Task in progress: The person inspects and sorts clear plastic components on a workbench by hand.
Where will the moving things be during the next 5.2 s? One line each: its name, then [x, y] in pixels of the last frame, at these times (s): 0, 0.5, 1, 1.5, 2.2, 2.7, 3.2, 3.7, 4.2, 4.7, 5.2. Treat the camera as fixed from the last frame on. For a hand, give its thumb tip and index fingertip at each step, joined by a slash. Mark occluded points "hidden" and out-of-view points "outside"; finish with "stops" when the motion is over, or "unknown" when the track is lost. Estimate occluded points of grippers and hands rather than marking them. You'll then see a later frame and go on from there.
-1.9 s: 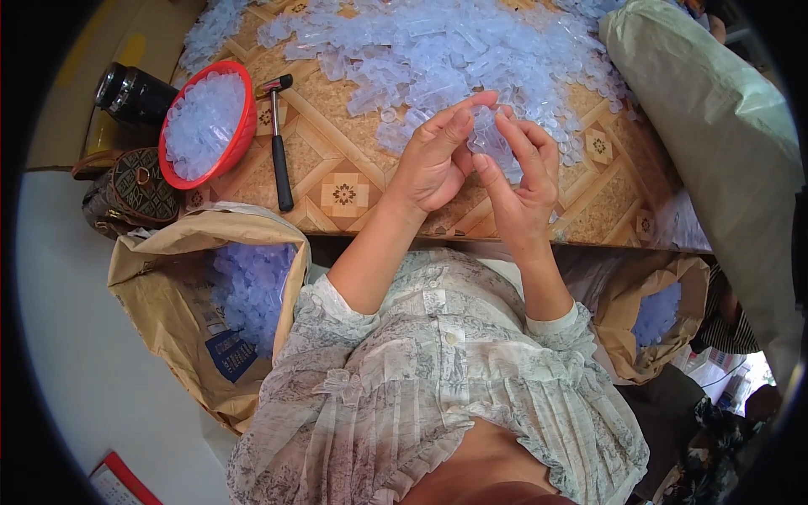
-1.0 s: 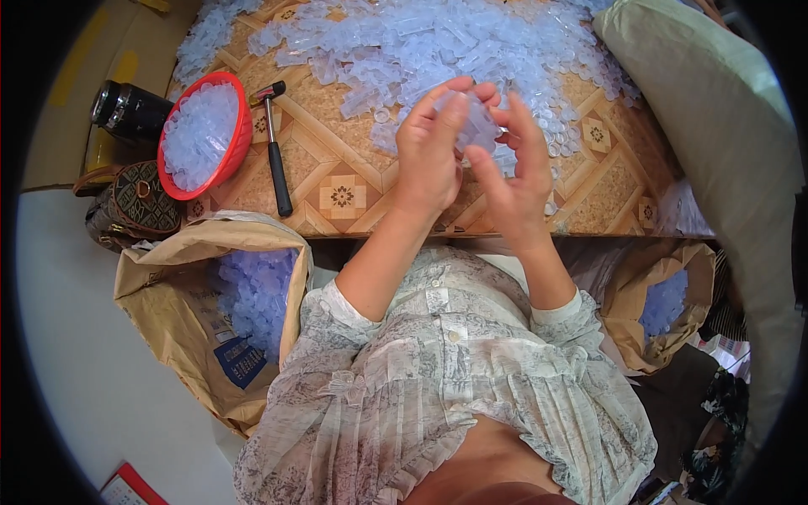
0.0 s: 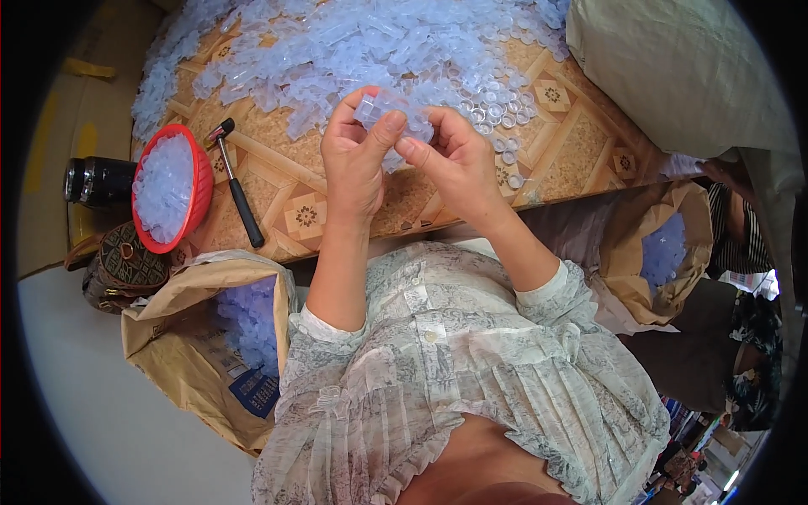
bunch of clear plastic tubes: [394, 117] [407, 135] [397, 122] [405, 122] [414, 127] [422, 133] [434, 140] [425, 144] [391, 173] [403, 174] [232, 330]
left hand: [392, 111]/[380, 89] [392, 155]/[408, 81] [361, 92]/[407, 88] [367, 91]/[406, 89] [377, 97]/[406, 92] [414, 109]/[414, 102] [431, 116]/[430, 108] [427, 125]/[419, 105] [385, 126]/[406, 138] [406, 146]/[403, 132] [210, 345]/[208, 321]
right hand: [401, 142]/[408, 119] [444, 135]/[413, 154] [490, 103]/[491, 89] [429, 107]/[418, 90] [438, 111]/[428, 92] [449, 114]/[436, 102] [434, 64]/[393, 104] [420, 72]/[383, 106] [470, 170]/[466, 127] [431, 171]/[429, 121] [432, 147]/[421, 128]

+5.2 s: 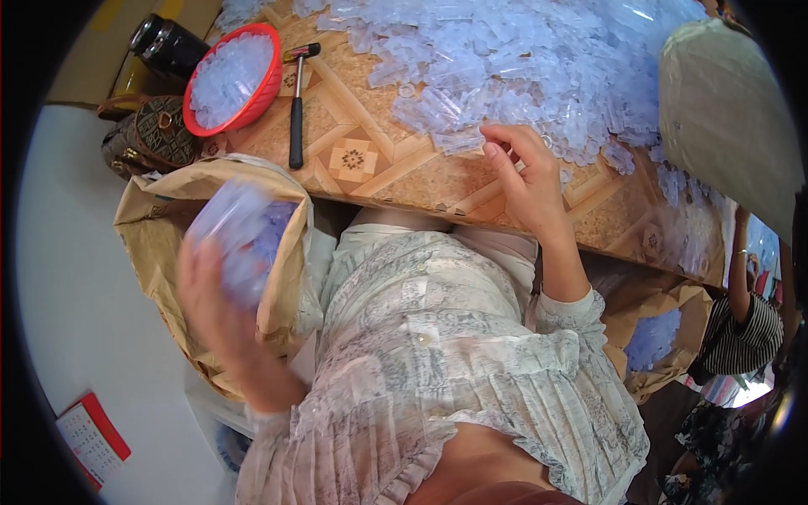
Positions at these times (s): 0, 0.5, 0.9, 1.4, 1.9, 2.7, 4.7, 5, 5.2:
pile of clear plastic components: [518, 63] [518, 63] [519, 46] [490, 36] [528, 36] [530, 52] [517, 51] [479, 46] [475, 51]
left hand: [208, 238]/[216, 216] [337, 211]/[354, 143] [608, 67]/[624, 38] [554, 2]/outside [563, 40]/[595, 19] [580, 42]/[596, 37] outside [655, 119]/[661, 108] [628, 118]/[630, 106]
right hand: [494, 146]/[490, 126] [590, 183]/[596, 170] [669, 181]/[675, 180] outside [670, 74]/[676, 66] [651, 48]/[639, 45] [680, 31]/[677, 19] [736, 115]/[737, 108] [718, 97]/[704, 87]

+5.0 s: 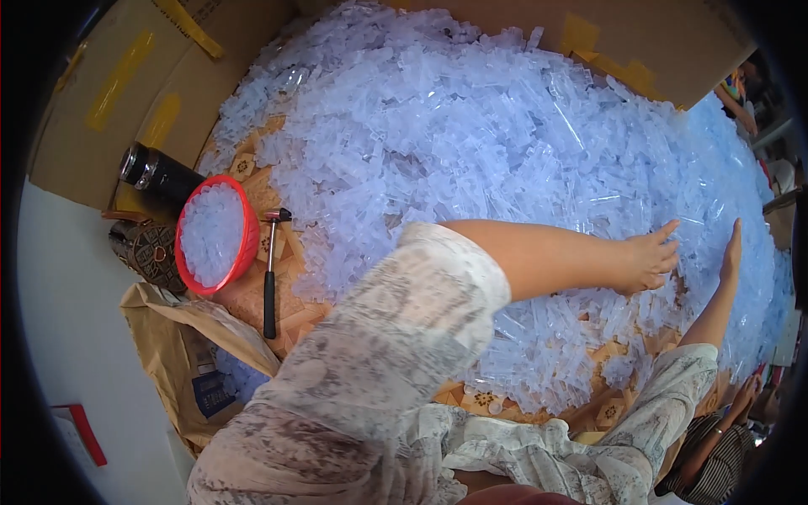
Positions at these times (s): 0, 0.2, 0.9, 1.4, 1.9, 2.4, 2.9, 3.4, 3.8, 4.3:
pile of clear plastic components: [473, 177] [468, 186] [515, 210] [522, 206] [521, 181] [510, 201] [507, 218] [514, 190] [499, 211] [529, 242]
left hand: [639, 282]/[650, 264] [612, 274]/[618, 255] [542, 119]/[549, 105] [605, 246]/[625, 227] [593, 284]/[623, 257] [576, 165]/[586, 164] [553, 132]/[597, 103] [603, 284]/[625, 266] [569, 120]/[570, 111] [570, 146]/[591, 133]
right hand: [737, 222]/[738, 218] [719, 213]/[705, 207] [635, 120]/[620, 110] [690, 113]/[683, 109] [668, 144]/[670, 151] [610, 98]/[603, 102] [702, 216]/[710, 215] [674, 215]/[674, 217] [615, 111]/[602, 116] [684, 251]/[688, 230]

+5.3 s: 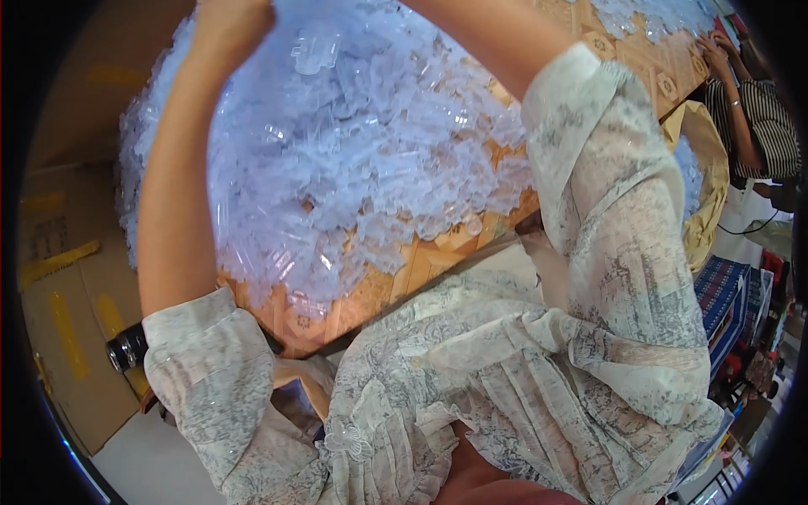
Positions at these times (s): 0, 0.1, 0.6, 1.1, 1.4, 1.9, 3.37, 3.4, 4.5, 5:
red plastic basket: [191, 337] [191, 337] [191, 337] [191, 337] [191, 337] [191, 337] [191, 337] [191, 337] [175, 311] [496, 85]
pile of clear plastic components: [335, 126] [328, 142] [303, 141] [244, 142] [278, 173] [252, 198] stops
left hand: [277, 9]/[272, 5] [206, 40]/[201, 36] [494, 242]/[523, 202] [447, 130]/[437, 125] [300, 58]/[285, 55] [363, 225]/[362, 168] [196, 247]/[181, 228] [186, 265]/[173, 250] [180, 364]/[180, 359] [383, 182]/[365, 151]
right hand: outside outside [552, 135]/[570, 87] [444, 21]/[444, 4] outside [407, 77]/[386, 17] [393, 215]/[344, 205] [404, 230]/[359, 225] [221, 284]/[218, 249] [575, 73]/[554, 65]

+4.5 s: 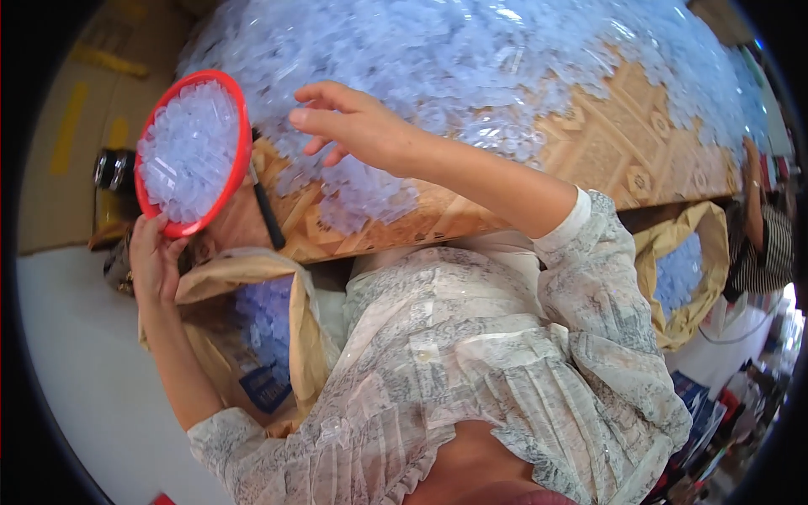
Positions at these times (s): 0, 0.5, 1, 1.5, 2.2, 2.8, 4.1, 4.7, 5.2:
red plastic basket: [193, 153] [579, 111] [632, 158] [620, 152] [629, 153] [615, 99] [616, 92] [608, 100] [605, 102]
pile of clear plastic components: [404, 69] [404, 69] [425, 25] [417, 27] [419, 29] [387, 45] [385, 52] [409, 36] [409, 36]
left hand: [160, 212]/[162, 208] [503, 111]/[495, 87] [553, 110]/[559, 89] [522, 24]/[526, 9] [557, 36]/[560, 30] [496, 181]/[522, 154] [534, 82]/[540, 52] [595, 85]/[569, 60] [594, 87]/[569, 67]
right hand: [296, 118]/[297, 101] [645, 121]/[629, 113] [674, 167]/[659, 166] [666, 158]/[652, 159] [674, 152]/[661, 150] [659, 100]/[651, 112] [668, 96]/[661, 94] [653, 120]/[641, 119] [622, 133]/[638, 102]

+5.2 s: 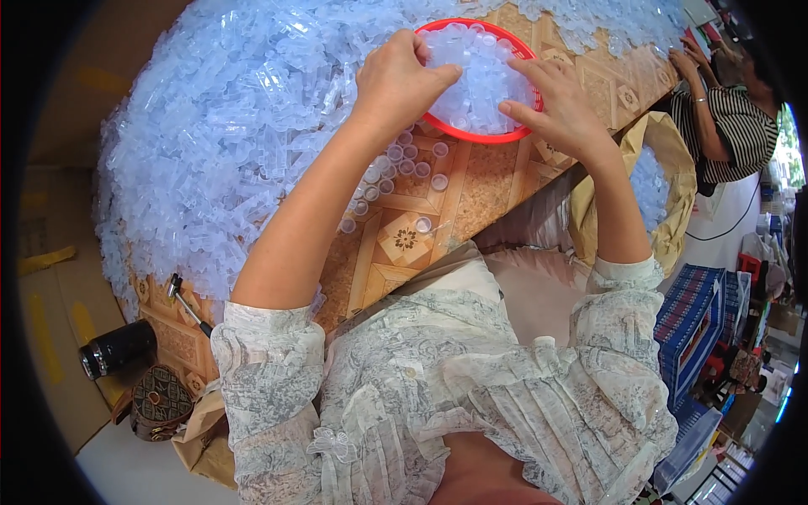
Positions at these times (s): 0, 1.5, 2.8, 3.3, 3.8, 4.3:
red plastic basket: [477, 81] [451, 87] [419, 34] [429, 29] [454, 16] [501, 37]
handful of clear plastic pieces: hidden [332, 114] [252, 156] [250, 155] [252, 151] [249, 138]
left hand: [455, 72]/[421, 61] [276, 102]/[331, 69] [203, 162]/[228, 127] [202, 160]/[227, 126] [202, 158]/[227, 124] [196, 139]/[228, 103]
right hand: [512, 104]/[519, 58] [366, 68]/[358, 15] [470, 13]/outside [489, 21]/outside [518, 19]/outside [551, 63]/[550, 52]

